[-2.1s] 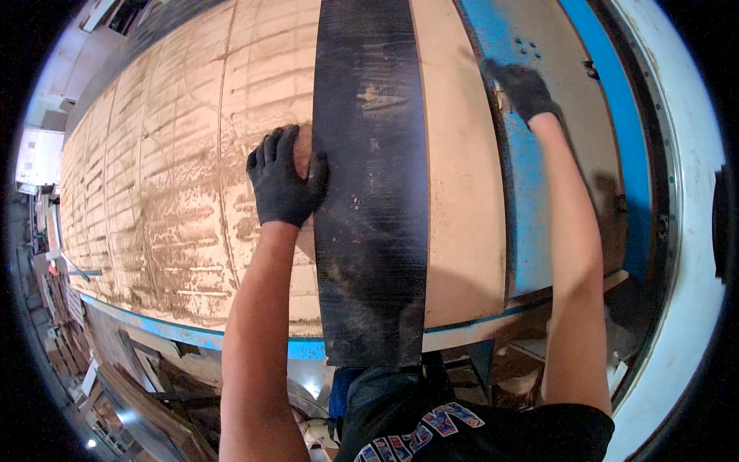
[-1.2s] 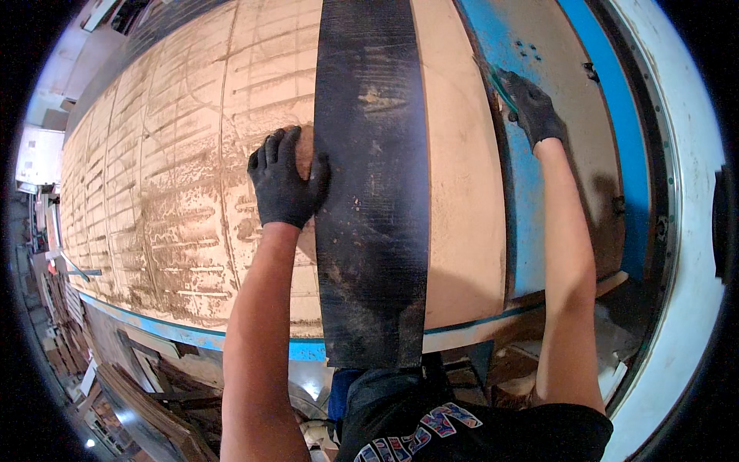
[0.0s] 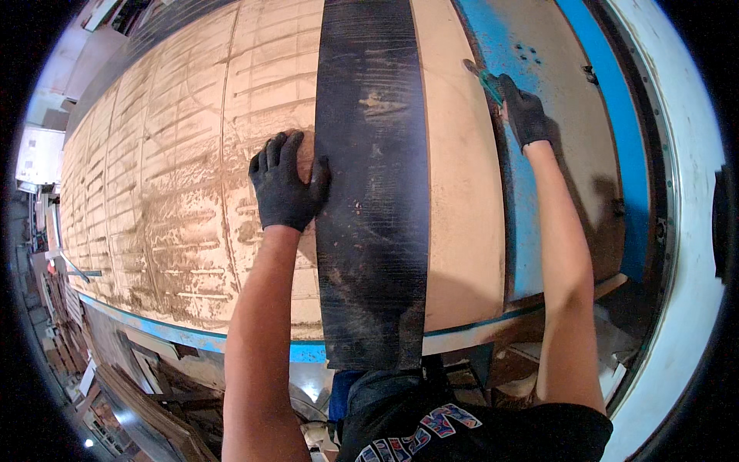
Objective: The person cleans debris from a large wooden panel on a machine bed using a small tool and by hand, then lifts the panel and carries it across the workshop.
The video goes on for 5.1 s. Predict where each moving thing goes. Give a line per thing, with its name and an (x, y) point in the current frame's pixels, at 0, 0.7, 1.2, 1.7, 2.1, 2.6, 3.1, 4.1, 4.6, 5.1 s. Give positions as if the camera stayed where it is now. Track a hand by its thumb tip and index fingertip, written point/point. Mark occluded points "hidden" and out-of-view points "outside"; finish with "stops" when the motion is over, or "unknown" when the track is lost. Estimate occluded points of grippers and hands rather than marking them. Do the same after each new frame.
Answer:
green-handled cutting pliers: (486, 81) (491, 80) (486, 81) (504, 71) (489, 84) (469, 192) (453, 194) (238, 269) (174, 291) (189, 393)
left hand: (322, 159)/(300, 133) (321, 158)/(300, 131) (323, 158)/(304, 134) (320, 160)/(302, 135) (323, 160)/(304, 135) (319, 158)/(301, 135) (323, 154)/(309, 131) (309, 396)/(304, 399) (283, 386)/(284, 384) (246, 410)/(246, 407)
right hand: (503, 80)/(508, 109) (502, 75)/(506, 101) (499, 80)/(503, 102) (517, 75)/(508, 102) (499, 85)/(498, 110) (466, 225)/(471, 225) (446, 223)/(458, 230) (455, 157)/(460, 149) (201, 269)/(197, 242) (193, 373)/(191, 366)

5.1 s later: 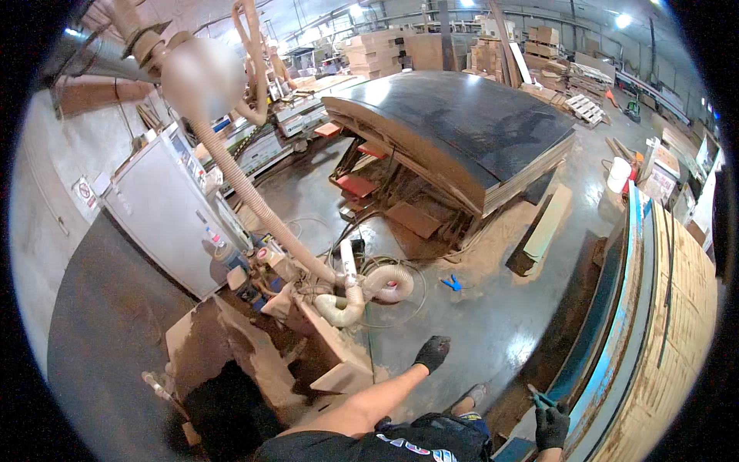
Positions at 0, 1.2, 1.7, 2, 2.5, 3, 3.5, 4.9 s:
green-handled cutting pliers: (540, 400) (594, 231) (622, 210) (637, 195) (636, 222) (646, 214) stops
left hand: (448, 347)/(448, 341) (506, 173)/(505, 170) (495, 153)/(488, 147) (497, 143)/(489, 140) (528, 121)/(523, 119) (576, 157)/(575, 156) (594, 164)/(592, 165) unknown
right hand: (543, 412)/(547, 414) (595, 247)/(598, 248) (618, 222)/(620, 224) (633, 205)/(634, 212) (631, 232)/(637, 233) (642, 221)/(644, 221) (649, 219)/(649, 220) (672, 224)/(672, 226)

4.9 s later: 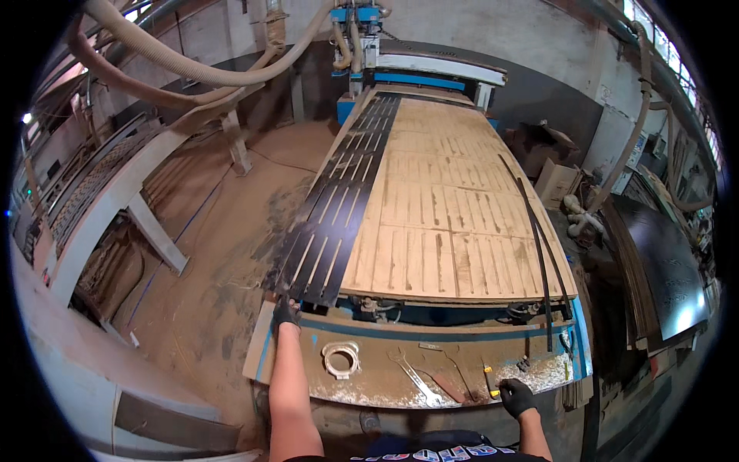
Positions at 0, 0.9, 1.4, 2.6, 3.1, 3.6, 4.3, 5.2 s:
black slotted L-shaped wooden panel: (344, 191) (416, 204) (503, 273) (547, 300) (541, 319) (519, 278) (546, 316) (566, 349)
left hand: (286, 292)/(290, 294) (417, 298)/(422, 307) (462, 385)/(464, 385) (548, 383)/(552, 382) (514, 337)/(520, 338) (537, 341)/(544, 341) (566, 399)/(566, 401) outside
right hand: (503, 388)/(501, 385) (479, 322)/(464, 313) (571, 365)/(573, 350) (655, 416)/(657, 407) (643, 431)/(646, 421) (655, 375)/(652, 379) (570, 289)/(577, 298) (643, 381)/(646, 390)

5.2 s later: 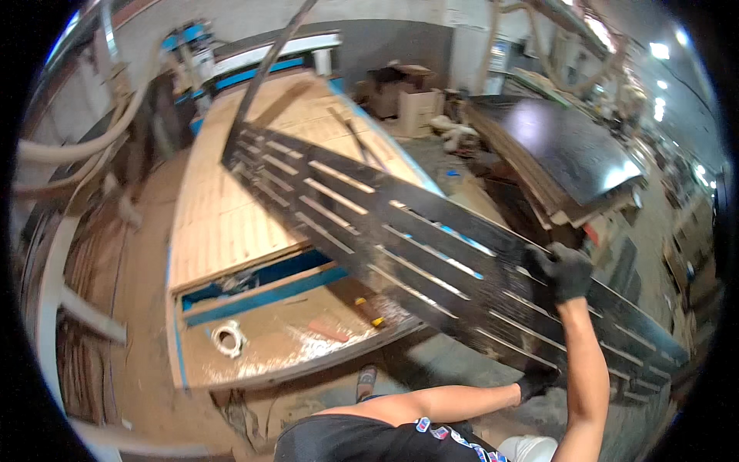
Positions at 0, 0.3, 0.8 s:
black slotted L-shaped wooden panel: (421, 254) (398, 256) (471, 274)
left hand: (557, 368)/(553, 378) (466, 347)/(472, 347) (305, 218)/(325, 213)
right hand: (533, 248)/(551, 256) (540, 253)/(553, 257) (561, 262)/(562, 263)

